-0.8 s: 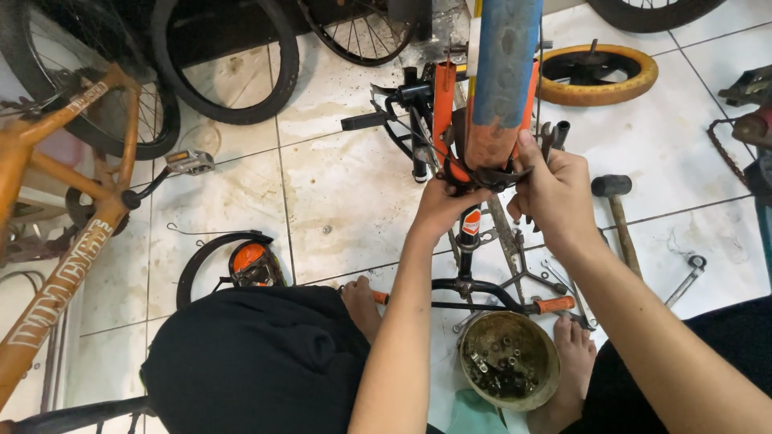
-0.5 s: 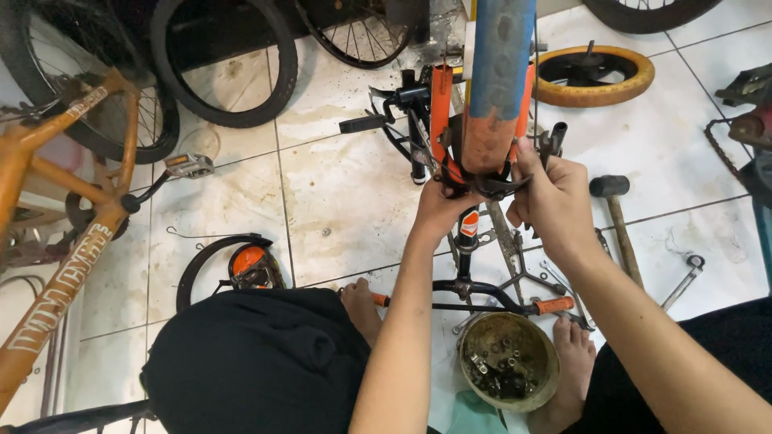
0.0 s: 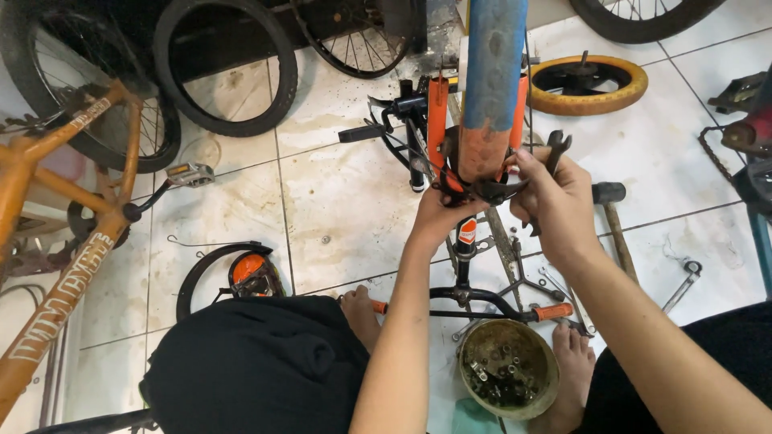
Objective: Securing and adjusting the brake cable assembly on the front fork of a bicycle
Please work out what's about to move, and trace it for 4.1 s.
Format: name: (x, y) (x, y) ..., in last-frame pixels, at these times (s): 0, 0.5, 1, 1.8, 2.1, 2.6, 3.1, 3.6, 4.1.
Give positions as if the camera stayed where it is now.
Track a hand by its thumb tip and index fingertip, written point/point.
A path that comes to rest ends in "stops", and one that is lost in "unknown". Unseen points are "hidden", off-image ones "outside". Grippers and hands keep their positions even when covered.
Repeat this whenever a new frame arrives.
dark wrench and socket spanner bunch: (545, 171) (537, 173) (540, 171) (540, 173) (540, 172) (540, 174) (574, 130) (549, 154) (557, 166)
black fender with wire stays: (482, 193) (477, 197) (476, 203) (478, 206) (479, 204) (475, 208) (478, 209) (458, 225) (460, 233)
left hand: (489, 207)/(471, 189) (479, 209)/(469, 187) (484, 205)/(469, 188) (471, 217)/(449, 178) (427, 185)/(421, 150) (387, 121)/(376, 96) (399, 109)/(402, 102) (397, 106)/(404, 102) (398, 140)/(389, 134)
right hand: (525, 150)/(515, 165) (530, 149)/(517, 155) (526, 152)/(514, 158) (526, 154)/(515, 158) (528, 154)/(517, 158) (527, 159)/(516, 150) (540, 132)/(561, 70) (513, 162)/(528, 98) (522, 156)/(542, 106)

